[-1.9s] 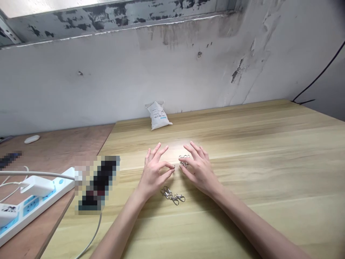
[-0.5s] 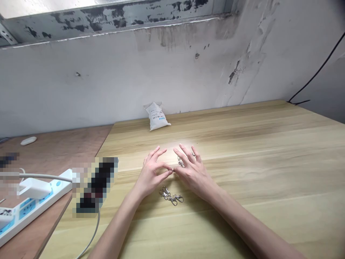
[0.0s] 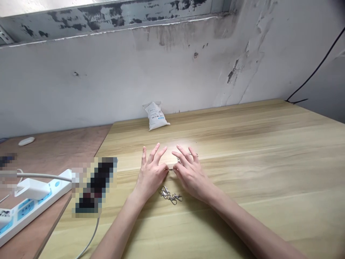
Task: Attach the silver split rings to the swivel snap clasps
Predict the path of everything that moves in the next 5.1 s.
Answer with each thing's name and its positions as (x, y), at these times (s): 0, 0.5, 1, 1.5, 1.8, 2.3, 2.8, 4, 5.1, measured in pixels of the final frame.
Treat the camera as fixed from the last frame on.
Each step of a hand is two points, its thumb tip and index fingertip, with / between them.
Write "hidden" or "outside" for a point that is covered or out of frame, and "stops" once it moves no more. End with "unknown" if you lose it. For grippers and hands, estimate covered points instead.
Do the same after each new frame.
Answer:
silver swivel snap clasp: (171, 170) (180, 164) hidden hidden hidden hidden hidden hidden hidden
silver swivel snap clasp: (177, 197) (177, 197) (178, 194) (178, 191) (177, 189) (180, 188) (181, 187) (182, 187) (172, 167)
silver split ring: hidden hidden hidden (149, 164) (151, 163) (151, 163) (151, 163) (158, 163) (169, 166)
left hand: (167, 166)/(167, 171) (155, 163)/(155, 163) (152, 164)/(152, 165) (149, 165)/(148, 166) (152, 164)/(149, 166) (152, 164)/(149, 165) (151, 164)/(149, 166) (158, 163)/(158, 166) (168, 169)/(169, 169)
right hand: (177, 168)/(176, 171) (185, 161)/(184, 163) (182, 191)/(184, 196) (183, 188)/(183, 193) (182, 187)/(182, 189) (187, 185)/(187, 189) (185, 187)/(185, 183) (189, 187)/(188, 189) (176, 168)/(176, 170)

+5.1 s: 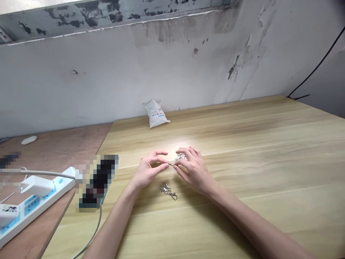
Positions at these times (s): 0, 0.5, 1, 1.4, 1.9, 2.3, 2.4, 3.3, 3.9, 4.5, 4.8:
silver swivel snap clasp: (172, 164) (172, 166) (172, 170) (171, 168) (171, 170) (170, 169) (170, 170) (172, 168) (171, 167) (173, 155) (173, 155)
silver split ring: (169, 163) (170, 166) (169, 169) (168, 168) (167, 170) (167, 170) (167, 171) (168, 167) (168, 166) hidden hidden
left hand: (168, 165)/(169, 166) (170, 166)/(169, 166) (169, 171)/(166, 171) (166, 168)/(165, 170) (164, 171)/(165, 171) (164, 171)/(165, 170) (165, 172)/(166, 170) (166, 166)/(166, 168) (164, 165)/(167, 168) (145, 161)/(145, 161) (148, 164)/(148, 166)
right hand: (176, 165)/(176, 167) (176, 166)/(175, 168) (176, 167)/(176, 170) (176, 167)/(177, 169) (177, 169)/(177, 171) (177, 168)/(177, 171) (177, 168)/(177, 171) (177, 168)/(177, 170) (175, 169)/(176, 172) (182, 160)/(181, 160) (170, 192)/(175, 192)

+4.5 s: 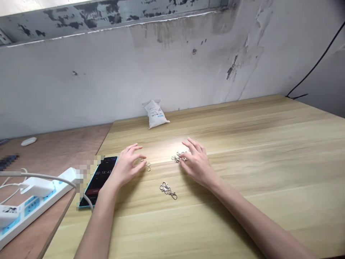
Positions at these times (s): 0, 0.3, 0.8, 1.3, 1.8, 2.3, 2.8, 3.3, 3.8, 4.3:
silver swivel snap clasp: (172, 195) (169, 191) (173, 185) (173, 182) (173, 179) stops
silver split ring: (148, 165) (150, 164) (153, 163) (156, 164) (160, 164) (162, 164) (161, 162) (161, 162) (160, 163) (161, 159)
left hand: (145, 161)/(145, 161) (148, 164)/(148, 165) (153, 163)/(152, 166) (154, 162)/(154, 166) (158, 164)/(160, 167) (160, 163)/(164, 166) (157, 162)/(164, 162) (160, 162)/(164, 163) (158, 161)/(162, 165) (160, 159)/(164, 160)
right hand: (182, 160)/(181, 160) (170, 192)/(175, 191) (178, 182)/(180, 187) (178, 180)/(179, 185) (175, 177)/(175, 180) stops

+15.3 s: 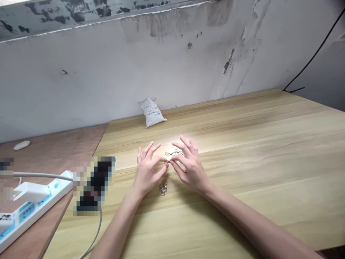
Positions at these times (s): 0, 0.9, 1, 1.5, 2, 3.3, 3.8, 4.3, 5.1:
silver swivel snap clasp: hidden hidden hidden (165, 186) (167, 185) (169, 181) (172, 186) (173, 188) (172, 178)
silver split ring: hidden hidden hidden (140, 160) (144, 162) (155, 164) (160, 163) (159, 161) (157, 157)
left hand: (166, 164)/(167, 163) (164, 162)/(164, 165) (162, 162)/(162, 163) (139, 160)/(139, 160) (142, 161)/(145, 161) (154, 164)/(154, 167) (159, 164)/(157, 167) (159, 163)/(158, 165) (156, 159)/(156, 157)
right hand: (174, 161)/(171, 163) (175, 161)/(173, 163) (177, 159)/(175, 161) (173, 171)/(170, 172) (168, 181)/(168, 183) (174, 181)/(174, 182) (177, 186)/(177, 187) (176, 186)/(178, 188) (176, 176)/(177, 179)

